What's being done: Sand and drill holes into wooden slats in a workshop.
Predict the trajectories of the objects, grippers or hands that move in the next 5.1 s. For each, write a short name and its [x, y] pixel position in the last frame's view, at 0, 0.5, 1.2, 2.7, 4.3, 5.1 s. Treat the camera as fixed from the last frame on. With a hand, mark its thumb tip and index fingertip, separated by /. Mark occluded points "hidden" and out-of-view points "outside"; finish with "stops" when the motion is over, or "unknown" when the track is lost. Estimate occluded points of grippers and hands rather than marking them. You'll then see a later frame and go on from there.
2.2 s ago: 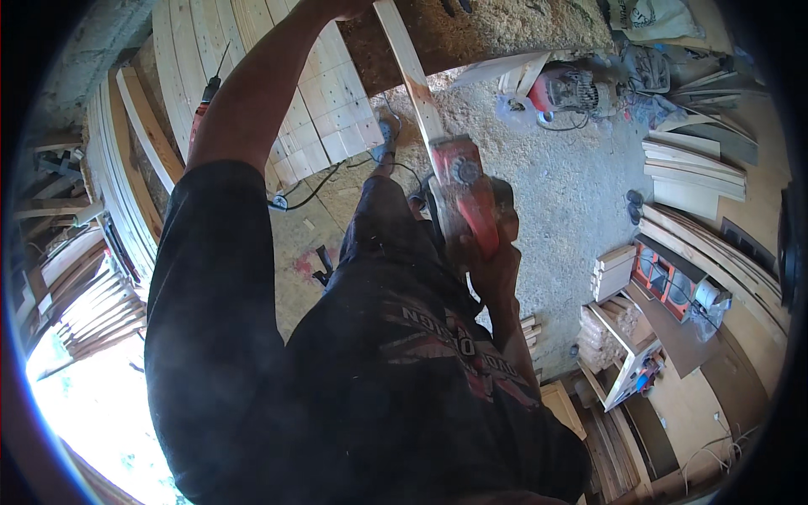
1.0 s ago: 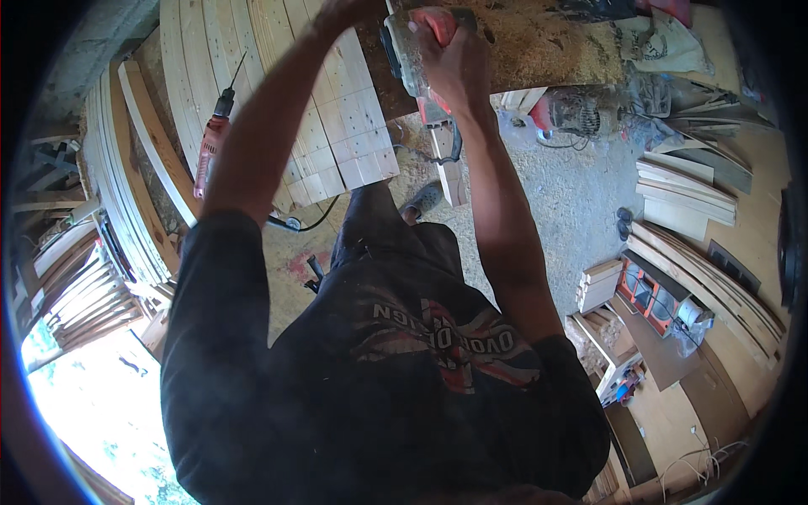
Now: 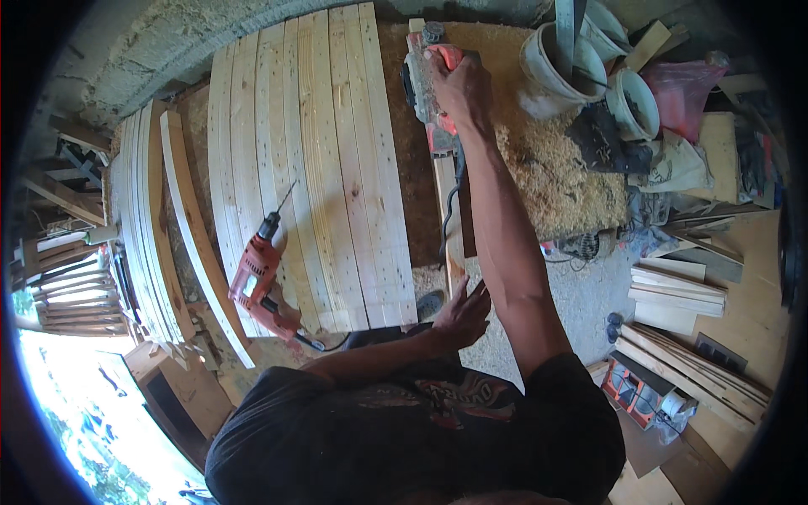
red electric planer: [433, 86] [422, 32] [517, 220] [623, 234] [604, 229] [604, 229]
pine slat: [446, 183] [441, 145] [445, 178] [333, 274] [181, 299] [200, 280]
left hand: [485, 328]/[492, 301] [489, 328]/[488, 303] [452, 223]/[421, 197] [195, 209]/[209, 142] [164, 269]/[196, 258] [185, 255]/[199, 248]
right hand: [428, 55]/[452, 68] outside/[435, 11] [546, 214]/[543, 202] [602, 236]/[611, 220] [243, 407]/[248, 393] [240, 372]/[247, 357]

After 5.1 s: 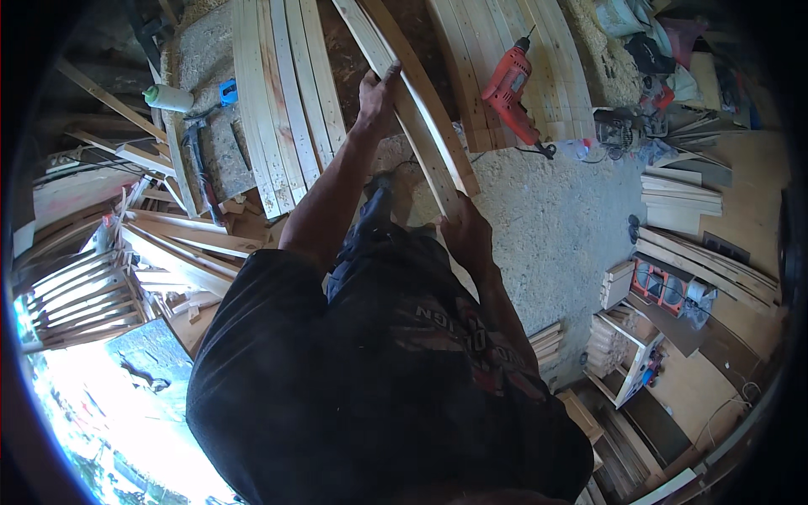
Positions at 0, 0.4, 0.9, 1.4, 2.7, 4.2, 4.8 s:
red corded drill: [510, 91] [510, 91] [510, 91] [510, 91] [510, 91] [519, 177] [456, 189]
pine slat: [401, 101] [397, 34] [531, 64] [385, 58] [513, 76] [398, 115] [405, 129]
pine slat: [429, 95] [429, 95] [429, 95] [405, 53] [535, 87] [414, 112] [420, 124]
left hand: [398, 65]/[398, 69] [422, 32]/[414, 20] [502, 49]/[551, 58] [380, 68]/[409, 57] [565, 70]/outside [413, 49]/[366, 24] [415, 53]/[370, 24]
right hand: [444, 218]/[456, 192] [435, 209]/[455, 174] [569, 249]/[643, 222] [433, 178]/[450, 158] [681, 264]/[715, 263] [529, 228]/[547, 200] [458, 244]/[492, 201]

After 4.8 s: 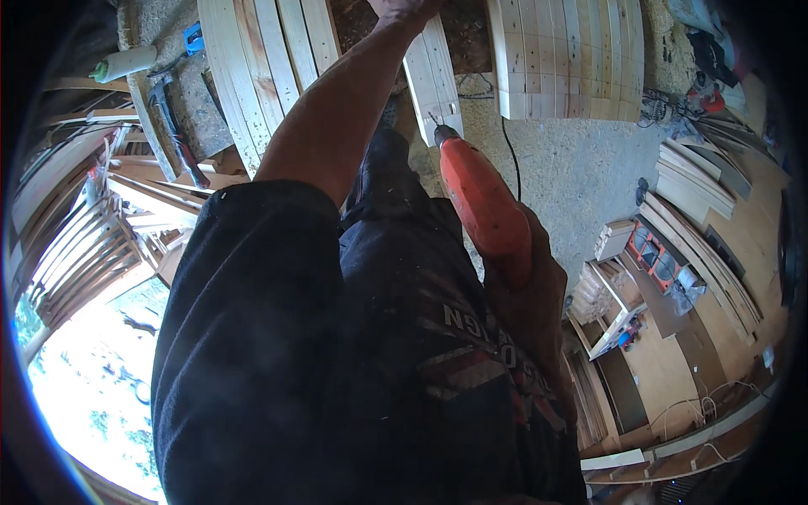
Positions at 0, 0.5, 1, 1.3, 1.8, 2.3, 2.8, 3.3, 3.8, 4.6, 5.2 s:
red corded drill: [484, 202] [479, 201] [478, 191] [465, 182] [467, 174] [468, 168] [464, 172] [499, 231] [497, 228] [495, 223] [488, 220]
right hand: [472, 258]/[519, 204] [465, 256]/[515, 202] [461, 243]/[508, 191] [459, 228]/[501, 181] [464, 218]/[499, 173] [463, 223]/[501, 176] [465, 230]/[494, 176] [492, 286]/[529, 238] [484, 282]/[524, 233] [481, 281]/[521, 232] [480, 269]/[514, 224]

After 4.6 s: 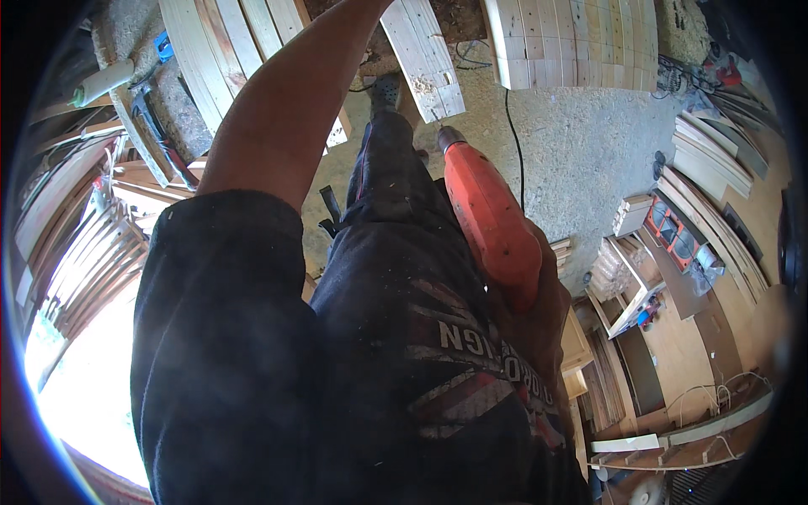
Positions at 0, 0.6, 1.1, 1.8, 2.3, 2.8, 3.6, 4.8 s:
red corded drill: [490, 215] [483, 210] [479, 193] [478, 175] [462, 172] [461, 179] [509, 205] [477, 168]
pine slat: [408, 53] [407, 52] [406, 52] [406, 53] [392, 35] [393, 40] [403, 45] [402, 48]
pine slat: [431, 50] [430, 50] [429, 48] [430, 46] [415, 34] [416, 38] [425, 41] [425, 45]
right hand: [480, 277]/[527, 219] [480, 262]/[519, 210] [492, 243]/[517, 187] [493, 225]/[515, 168] [474, 211]/[493, 158] [474, 243]/[495, 178] [507, 263]/[548, 208] [476, 219]/[507, 169]

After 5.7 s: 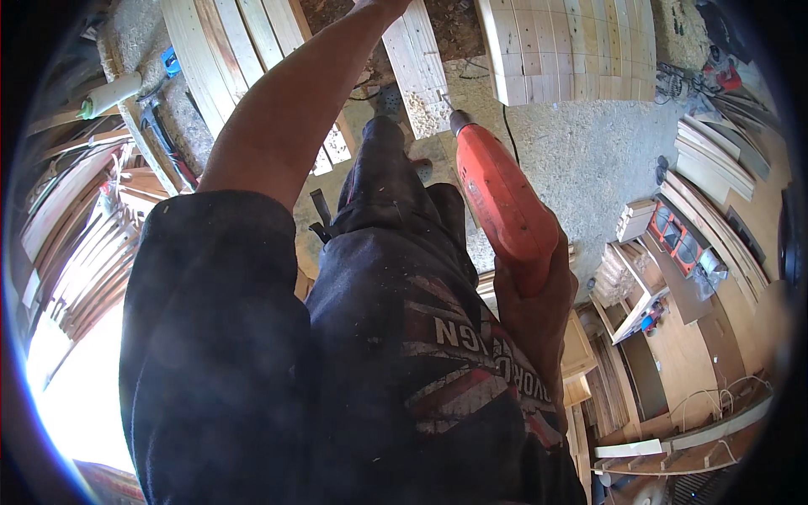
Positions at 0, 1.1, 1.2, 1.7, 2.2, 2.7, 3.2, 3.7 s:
red corded drill: [505, 202] [478, 160] [478, 162] [560, 219] [572, 227] [591, 255] [596, 242] [586, 222]
pine slat: [404, 61] [399, 45] [402, 50] outside outside [311, 43] stops
pine slat: [427, 58] [421, 39] [425, 43] outside outside [340, 33] stops
pair of pine slats: [505, 50] [505, 50] [505, 50] [505, 50] [505, 50] outside outside [437, 5]
left hand: outside outside outside outside outside [508, 24]/[454, 0] [521, 49]/[498, 16] [472, 87]/[447, 55]
right hand: [504, 261]/[541, 204] [485, 212]/[513, 155] [483, 214]/[512, 158] [543, 279]/[562, 258] [555, 272]/[570, 260] [577, 283]/[591, 270] [582, 277]/[598, 261] [573, 267]/[593, 245]

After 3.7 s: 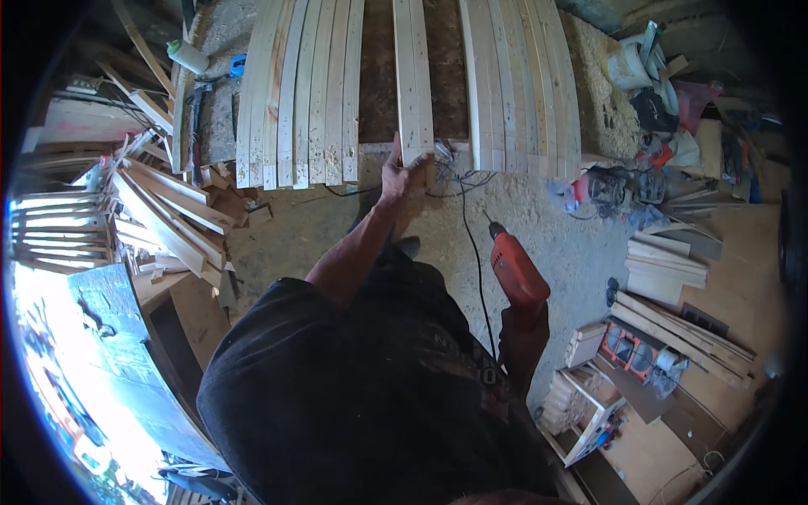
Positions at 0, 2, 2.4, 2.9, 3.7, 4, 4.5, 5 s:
red corded drill: [518, 271] [451, 203] [451, 200] [440, 200] [438, 210] [455, 208] [449, 189] [445, 186]
pair of pine slats: [413, 76] [416, 128] [415, 128] [415, 122] stops
left hand: [428, 157]/[416, 135] [428, 75]/[412, 39] [431, 78]/[411, 41] stops
right hand: [508, 314]/[527, 296] [444, 227]/[475, 193] [442, 226]/[475, 194] [441, 229]/[470, 200] [441, 243]/[463, 211] [450, 254]/[484, 219] [456, 224]/[479, 187] [439, 225]/[482, 187]

